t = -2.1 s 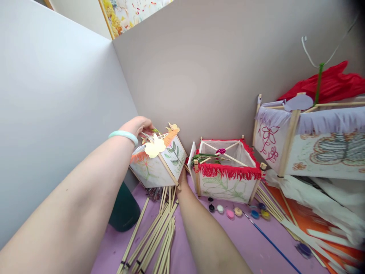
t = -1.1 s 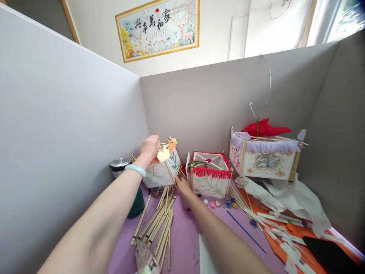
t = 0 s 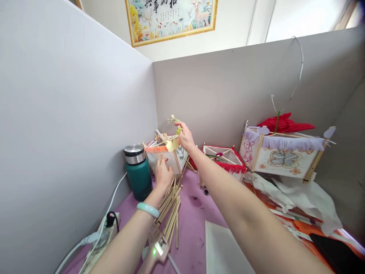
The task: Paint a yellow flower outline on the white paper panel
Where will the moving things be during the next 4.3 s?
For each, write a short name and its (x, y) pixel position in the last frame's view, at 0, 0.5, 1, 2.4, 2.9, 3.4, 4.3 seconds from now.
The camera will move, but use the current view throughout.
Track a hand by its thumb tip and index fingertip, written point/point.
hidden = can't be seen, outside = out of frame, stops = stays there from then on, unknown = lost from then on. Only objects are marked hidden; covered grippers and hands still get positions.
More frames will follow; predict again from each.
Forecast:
yellow artificial flower with green stem: (176, 126) (233, 200) (277, 242) stops
small bunch of bamboo sticks: hidden hidden hidden (179, 186) (186, 193) (218, 213) hidden
left hand: (169, 166)/(167, 160) (165, 182)/(164, 179) (171, 176)/(166, 177) (176, 176)/(178, 180) (179, 183)/(181, 175) (179, 182)/(177, 177) (177, 193)/(179, 196)
right hand: (180, 126)/(175, 124) (248, 211)/(239, 213) unknown

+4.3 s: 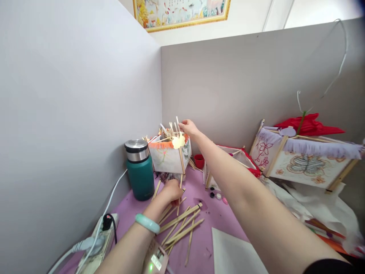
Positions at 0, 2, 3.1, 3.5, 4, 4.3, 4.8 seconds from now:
clear plastic bag of supplies: (169, 177) (169, 176) (169, 178) (170, 178) (176, 179) (176, 181) (171, 178)
left hand: (180, 195)/(182, 199) (171, 146)/(172, 143) (171, 143)/(172, 140) (171, 146)/(172, 144) (172, 171)/(172, 172) (174, 181)/(173, 181) (172, 190)/(172, 191)

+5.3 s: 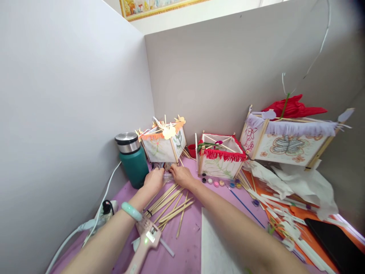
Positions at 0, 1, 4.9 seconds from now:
left hand: (162, 176)/(163, 174) (167, 166)/(166, 164) unknown
right hand: (171, 171)/(170, 171) (176, 178)/(174, 174) outside

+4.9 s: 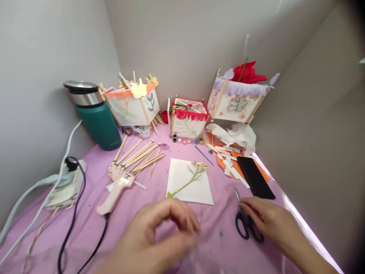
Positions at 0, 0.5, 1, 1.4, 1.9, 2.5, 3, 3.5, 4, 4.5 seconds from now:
yellow artificial flower with green stem: (191, 179) (195, 171) (195, 171) (195, 190) (197, 196) (199, 200) (202, 204) (199, 204) (191, 198) (189, 197)
right hand: (244, 205)/(240, 204) (239, 195)/(234, 198) (217, 180)/(213, 174) (211, 186)/(206, 178) (215, 197)/(209, 192) (217, 201)/(213, 199) (218, 200)/(210, 196) (220, 200)/(217, 191) (215, 189)/(210, 188) (209, 183)/(209, 190)

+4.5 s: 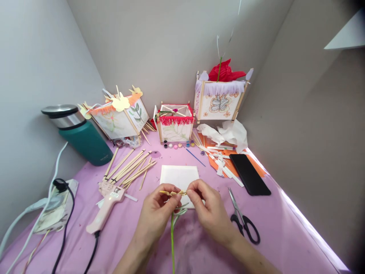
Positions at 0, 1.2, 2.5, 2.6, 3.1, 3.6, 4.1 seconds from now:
yellow artificial flower with green stem: (174, 205) (177, 185) (182, 179) (189, 183) (189, 179) (191, 180) (181, 187)
left hand: (182, 195)/(178, 194) (180, 190)/(180, 189) (183, 175)/(193, 176) (182, 175)/(189, 175) (185, 178)/(191, 178) (186, 179)/(192, 177) (178, 208)/(188, 202)
right hand: (189, 190)/(191, 197) (186, 186)/(188, 191) (191, 179)/(188, 177) (191, 179)/(188, 178) (191, 179)/(188, 180) (186, 178)/(184, 181) (186, 179)/(184, 182)

